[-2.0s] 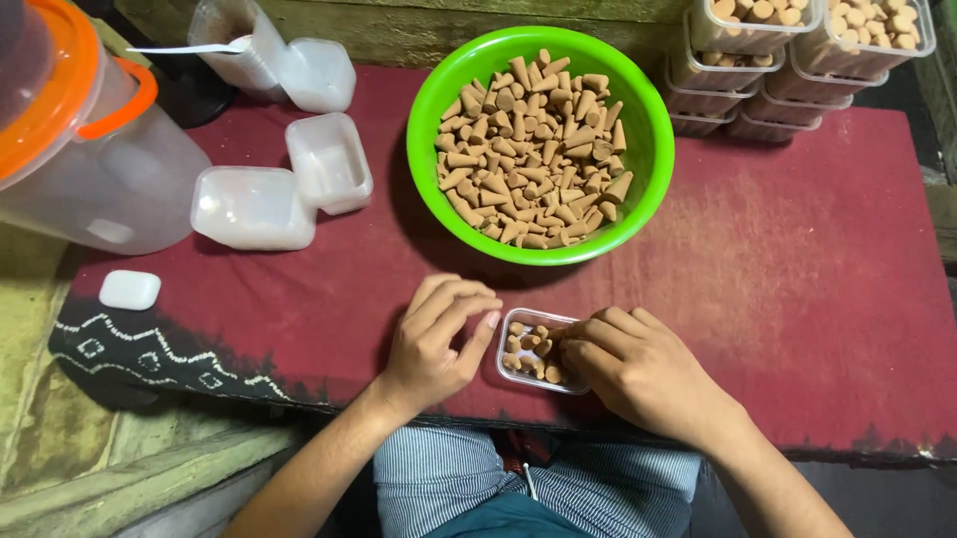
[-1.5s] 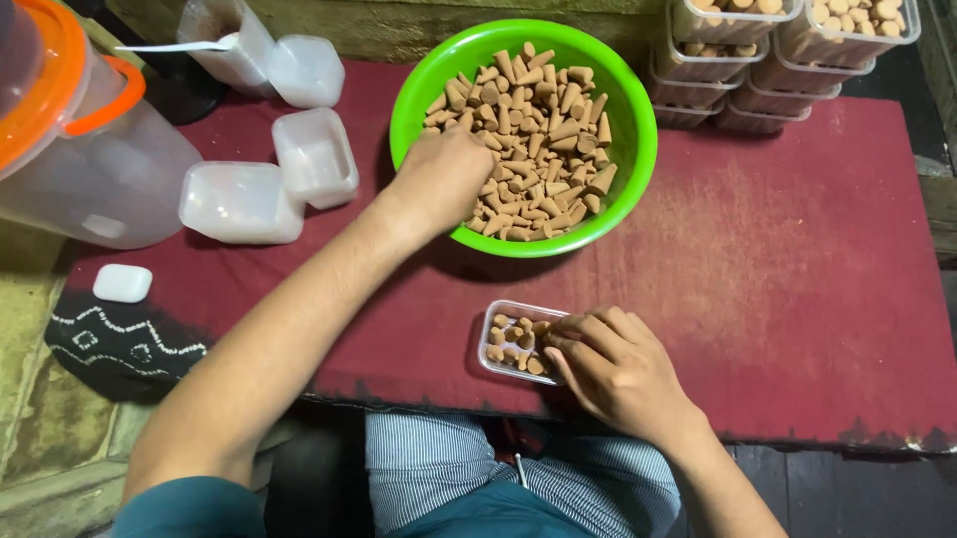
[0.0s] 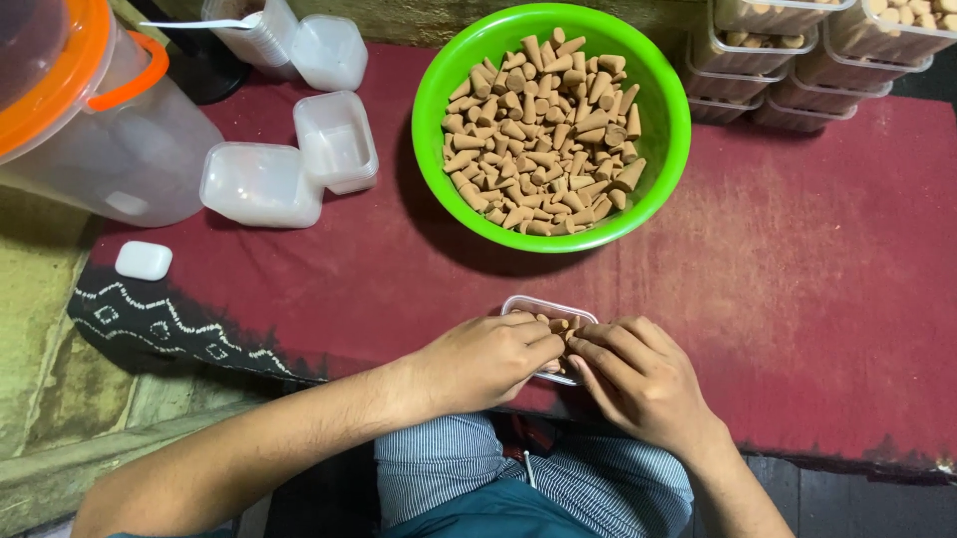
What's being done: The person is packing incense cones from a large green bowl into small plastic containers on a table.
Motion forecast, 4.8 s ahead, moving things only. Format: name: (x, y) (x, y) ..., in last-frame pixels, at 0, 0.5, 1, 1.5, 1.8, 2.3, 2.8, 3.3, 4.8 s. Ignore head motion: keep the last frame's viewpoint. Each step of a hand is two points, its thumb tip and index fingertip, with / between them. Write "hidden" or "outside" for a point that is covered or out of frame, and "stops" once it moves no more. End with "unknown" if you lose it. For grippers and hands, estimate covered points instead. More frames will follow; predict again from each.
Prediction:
left hand: (547, 367)/(551, 357) (473, 282)/(474, 279) (441, 149)/(456, 148) (445, 155)/(456, 138) (447, 159)/(460, 141) (446, 159)/(456, 141) (442, 157)/(451, 138) (444, 155)/(453, 137) (520, 288)/(520, 273)
right hand: (571, 358)/(572, 342) (608, 342)/(604, 323) (547, 171)/(545, 151) (549, 289)/(542, 265) (554, 355)/(557, 339) (555, 348)/(557, 337) (557, 178)/(541, 152) (528, 188)/(511, 194) (562, 344)/(559, 342)

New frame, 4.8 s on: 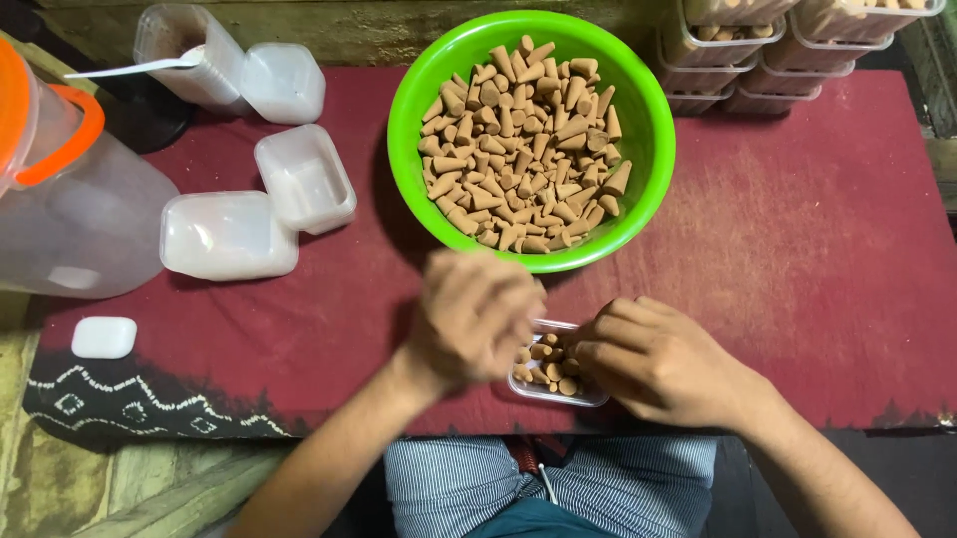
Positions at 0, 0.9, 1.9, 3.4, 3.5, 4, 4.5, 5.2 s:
left hand: (535, 314)/(531, 297) (600, 397)/(597, 368) (610, 423)/(592, 379) (544, 341)/(536, 341) (547, 340)/(540, 337) (505, 296)/(511, 284) (469, 199)/(489, 217) (531, 379)/(545, 361)
right hand: (586, 366)/(580, 363) (577, 240)/(581, 238) (602, 369)/(577, 345) (600, 365)/(581, 350) (600, 364)/(583, 351) (605, 363)/(584, 348) (625, 374)/(607, 356) (632, 357)/(616, 351)

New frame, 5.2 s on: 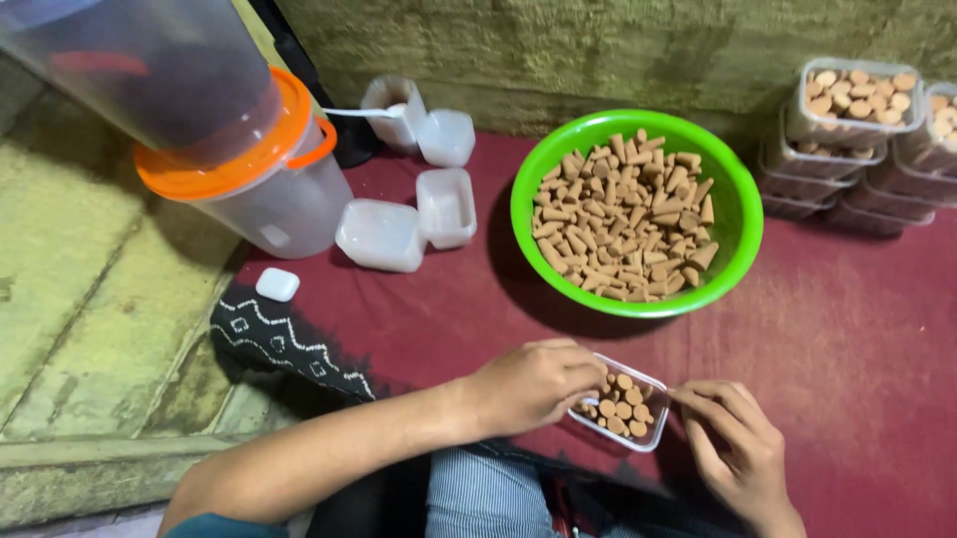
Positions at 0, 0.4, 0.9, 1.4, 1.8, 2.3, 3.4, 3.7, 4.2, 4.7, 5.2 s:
brown incense cone: hidden hidden hidden hidden hidden hidden hidden hidden hidden (647, 278) (633, 358)
left hand: (590, 399)/(606, 385) (595, 403)/(599, 386) (570, 389)/(598, 380) (536, 377)/(540, 367) (584, 308)/(592, 299) (535, 232)/(552, 221) (549, 368)/(553, 356) (556, 345)/(559, 332) (545, 228)/(567, 220) (641, 272)/(654, 274) (622, 357)/(619, 352)
right hand: (688, 408)/(674, 399) (686, 407)/(678, 393) (712, 398)/(695, 388) (706, 401)/(690, 390) (705, 402)/(690, 383) (703, 397)/(688, 378) (602, 398)/(608, 386) (597, 400)/(601, 384) (690, 400)/(688, 389) (691, 383)/(707, 354) (632, 375)/(650, 360)

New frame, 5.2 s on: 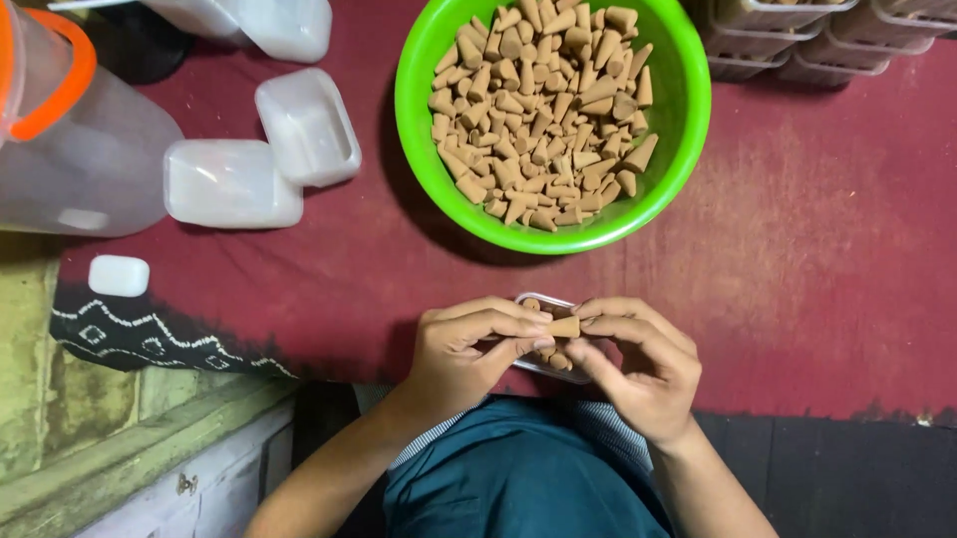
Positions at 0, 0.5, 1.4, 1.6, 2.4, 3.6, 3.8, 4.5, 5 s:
brown incense cone: hidden hidden hidden hidden hidden hidden (603, 220) (552, 324) (550, 326)
left hand: (551, 332)/(547, 331) (477, 335)/(484, 324) (466, 301)/(468, 290) (467, 299)/(467, 285) (479, 304)/(480, 288) stops
right hand: (565, 342)/(582, 323) (515, 352)/(518, 344) (572, 173)/(559, 168) (554, 175)/(578, 174) (603, 348)/(604, 345) (587, 164)/(593, 152) (588, 251)/(582, 238) (553, 340)/(555, 331) (609, 249)/(604, 218)

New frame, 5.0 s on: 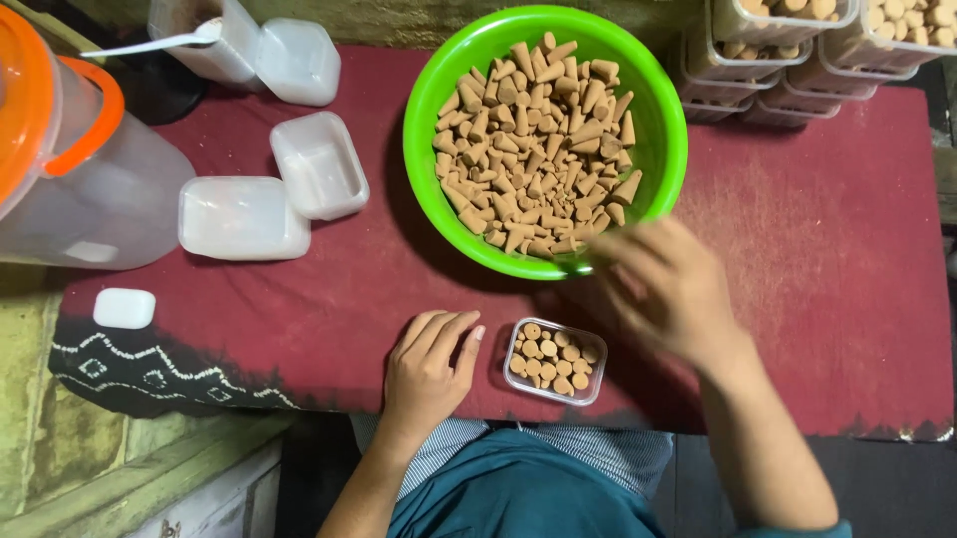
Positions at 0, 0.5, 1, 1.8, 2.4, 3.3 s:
left hand: (481, 329)/(478, 317) (475, 330)/(474, 318) (479, 327)/(477, 315) (484, 326)/(481, 314) (524, 335)/(529, 312) (550, 379)/(546, 347)
right hand: (602, 273)/(597, 244) (553, 162)/(545, 161) (578, 346)/(566, 318) (544, 349)/(548, 352) (563, 354)/(552, 347) (593, 410)/(584, 391)

